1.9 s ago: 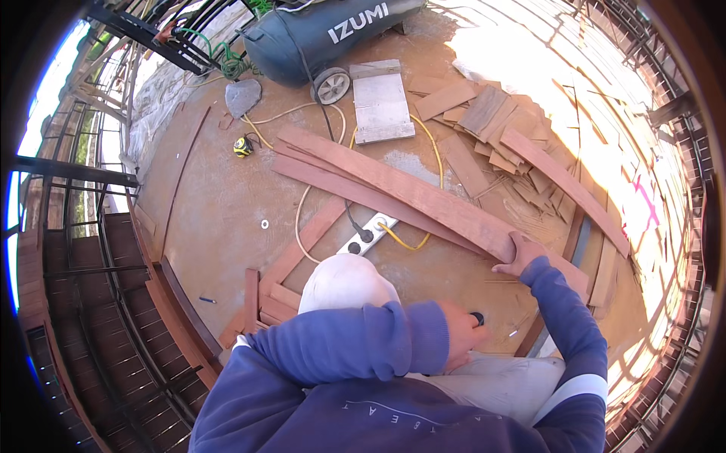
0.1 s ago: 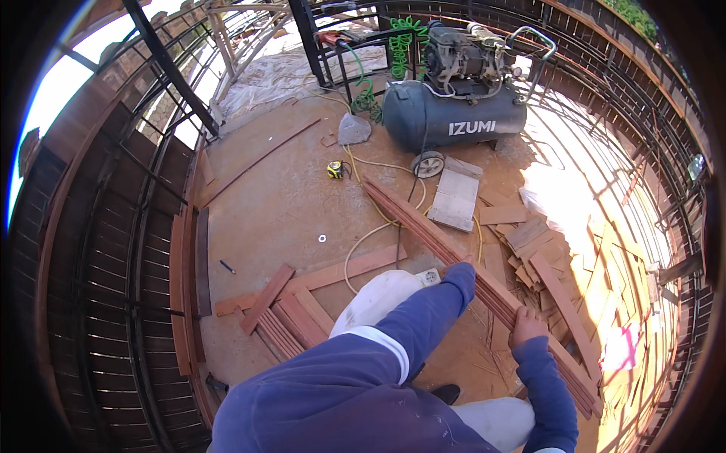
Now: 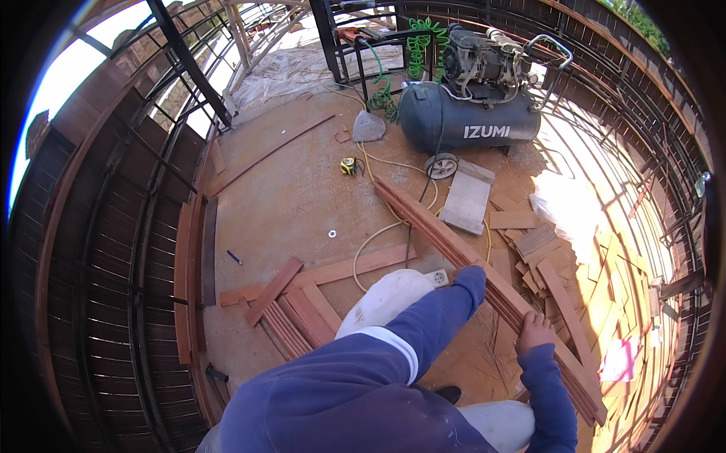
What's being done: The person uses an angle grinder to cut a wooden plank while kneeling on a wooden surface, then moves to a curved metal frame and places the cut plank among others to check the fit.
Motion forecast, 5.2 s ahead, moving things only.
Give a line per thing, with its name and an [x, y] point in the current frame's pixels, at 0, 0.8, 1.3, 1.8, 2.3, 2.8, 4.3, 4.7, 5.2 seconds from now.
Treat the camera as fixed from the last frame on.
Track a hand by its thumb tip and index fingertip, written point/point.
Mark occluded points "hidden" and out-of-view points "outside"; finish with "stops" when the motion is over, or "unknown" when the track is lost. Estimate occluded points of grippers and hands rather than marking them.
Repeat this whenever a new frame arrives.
reddish wooden plank: [490, 285] [528, 201] [560, 317] [522, 327] [499, 347] [485, 357] [475, 385] [468, 386] [474, 395]
reddish wooden plank: [488, 290] [531, 179] [563, 292] [521, 309] [501, 338] [485, 352] [500, 339] stops
reddish wooden plank: [485, 293] [583, 213] [591, 312] [543, 318] [515, 342] [495, 353] [508, 332] stops
reddish wooden plank: [483, 297] [585, 207] [594, 303] [545, 311] [516, 338] [496, 351] [513, 327] stops
dark blue-grey metal bar: [541, 395] [541, 395] [541, 395] [520, 397] [540, 375] [536, 386] stops
left hand: [477, 259]/[458, 272] [582, 196]/[588, 185] [582, 355]/[596, 322] [537, 338]/[545, 313] [515, 346]/[520, 329] [503, 360]/[510, 343] [479, 375]/[501, 375] [481, 382]/[502, 380] [486, 390]/[507, 387]
right hand: [524, 332]/[533, 315] [552, 300]/[586, 273] [542, 328]/[555, 314] [474, 431]/[479, 440] [479, 409]/[481, 420] [503, 433]/[498, 429] outside outside outside

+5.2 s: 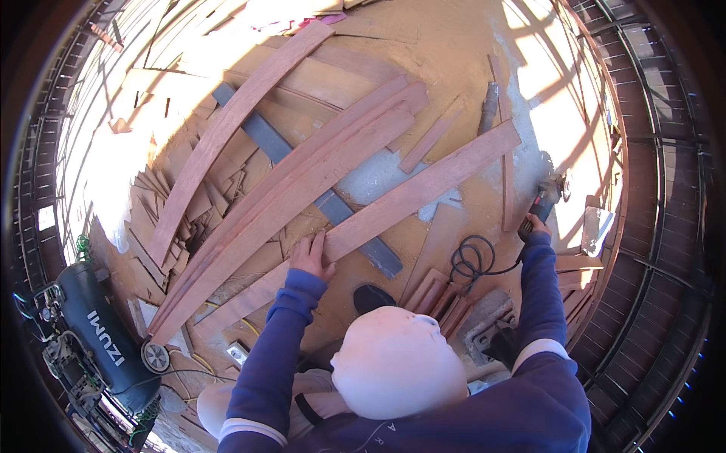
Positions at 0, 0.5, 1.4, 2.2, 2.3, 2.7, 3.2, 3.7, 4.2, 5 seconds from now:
reddish wooden plank: [354, 231] [332, 235] [332, 235] [328, 238] [329, 236] [350, 240] stops
angle grinder: [544, 204] [437, 204] [440, 227] [453, 220] [453, 222] [454, 239] [451, 233] stops
left hand: [332, 264]/[320, 231] [443, 256]/[419, 232] [441, 290]/[420, 263] [349, 255]/[320, 226] [338, 259]/[317, 232] [352, 261]/[338, 241] stops
right hand: [528, 212]/[530, 218] [409, 262]/[429, 244] [478, 220]/[435, 219] [448, 229]/[454, 218] [451, 239]/[458, 223] [451, 263]/[465, 242] stops

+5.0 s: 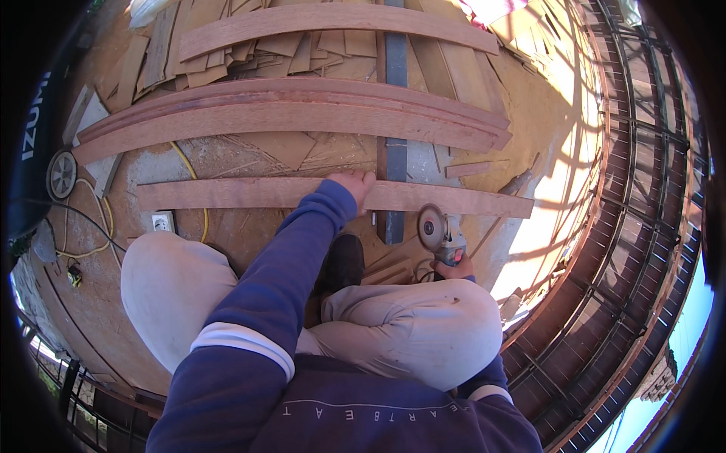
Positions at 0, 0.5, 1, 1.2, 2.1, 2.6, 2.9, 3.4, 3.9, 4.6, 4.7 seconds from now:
angle grinder: [448, 240] [448, 239] [449, 235] [450, 234] [451, 222] [453, 221] [449, 232] [450, 224] [451, 213] [448, 226] [447, 228]
right hand: [434, 263]/[445, 254] [434, 261]/[446, 252] [435, 258]/[447, 250] [435, 256]/[446, 248] [438, 242]/[449, 234] [439, 243]/[450, 237] [437, 255]/[451, 249] [437, 245]/[449, 238] [439, 235]/[450, 227] [434, 251]/[448, 245] [434, 250]/[447, 243]

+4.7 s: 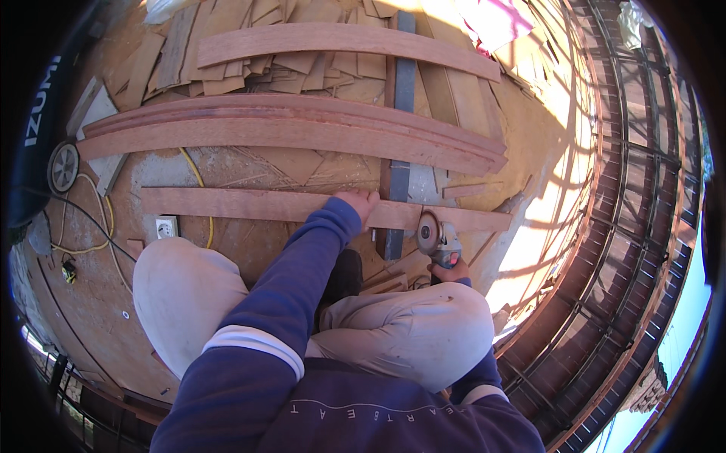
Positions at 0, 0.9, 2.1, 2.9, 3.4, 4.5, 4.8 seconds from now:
reddish wooden plank: [335, 208] [285, 202] [198, 204] stops
reddish wooden plank: [297, 133] [297, 133] [339, 187] [337, 207] stops
angle grinder: [442, 246] [468, 254] [463, 268] [443, 258] stops
left hand: [364, 224]/[369, 201] [347, 219]/[350, 193] [372, 212]/[388, 184] [367, 229]/[373, 200] stops
right hand: [430, 266]/[442, 260] [455, 268]/[459, 264] [448, 281]/[455, 274] [429, 278]/[440, 270] stops

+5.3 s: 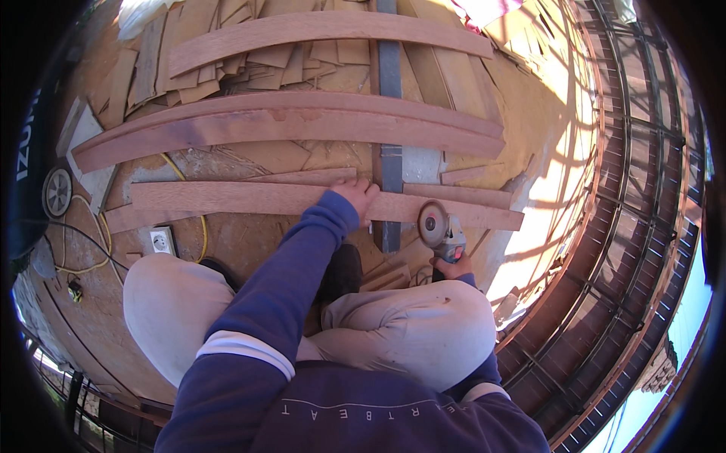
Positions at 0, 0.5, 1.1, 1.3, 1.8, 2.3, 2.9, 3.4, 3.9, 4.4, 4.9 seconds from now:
reddish wooden plank: [329, 202] [328, 201] [329, 201] [329, 201] [328, 201] [285, 198] [262, 170] stops
reddish wooden plank: [290, 125] [290, 125] [290, 125] [290, 125] [290, 125] [290, 125] [291, 119] [322, 154] [320, 195] stops
angle grinder: [447, 238] [450, 227] [446, 240] [446, 241] [445, 235] [454, 233] [457, 246] [467, 261] [448, 247] [441, 249] [442, 249]
left hand: [365, 221]/[370, 192] [367, 222]/[371, 193] [367, 222]/[371, 193] [368, 222]/[371, 193] [368, 221]/[371, 193] [367, 221]/[371, 193] [304, 153]/[308, 120] [336, 181]/[347, 147] [361, 217]/[368, 184] stops
right hand: [433, 260]/[442, 254] [436, 248]/[446, 240] [434, 263]/[442, 256] [433, 264]/[443, 258] [433, 255]/[443, 248] [440, 255]/[448, 248] [444, 262]/[450, 254] [451, 275]/[458, 269] [434, 268]/[446, 258] [429, 269]/[440, 260] [428, 271]/[439, 261]

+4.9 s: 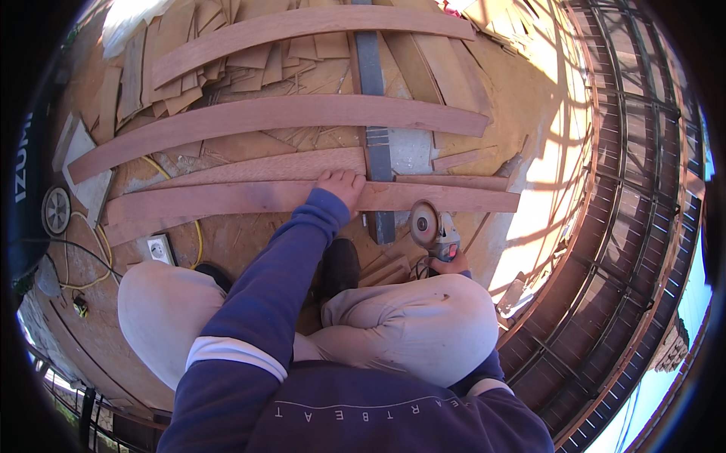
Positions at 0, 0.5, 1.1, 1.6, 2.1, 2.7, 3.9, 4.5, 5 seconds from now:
reddish wooden plank: [315, 196] [315, 196] [313, 196] [312, 195] [311, 197] [309, 195] [303, 195] [243, 183] [258, 170]
angle grinder: [440, 238] [440, 238] [443, 230] [443, 221] [445, 213] [443, 228] [442, 223] [464, 239] [463, 246]
left hand: [352, 208]/[357, 182] [353, 208]/[358, 181] [353, 209]/[359, 182] [355, 209]/[359, 181] [356, 210]/[359, 182] [356, 209]/[360, 182] [357, 208]/[361, 184] [315, 197]/[319, 165] [266, 133]/[271, 95]
right hand: [428, 260]/[438, 250] [428, 260]/[438, 252] [430, 252]/[441, 243] [431, 243]/[441, 234] [433, 234]/[441, 226] [431, 251]/[442, 243] [430, 246]/[440, 239] [448, 258]/[454, 254] [448, 262]/[453, 258]

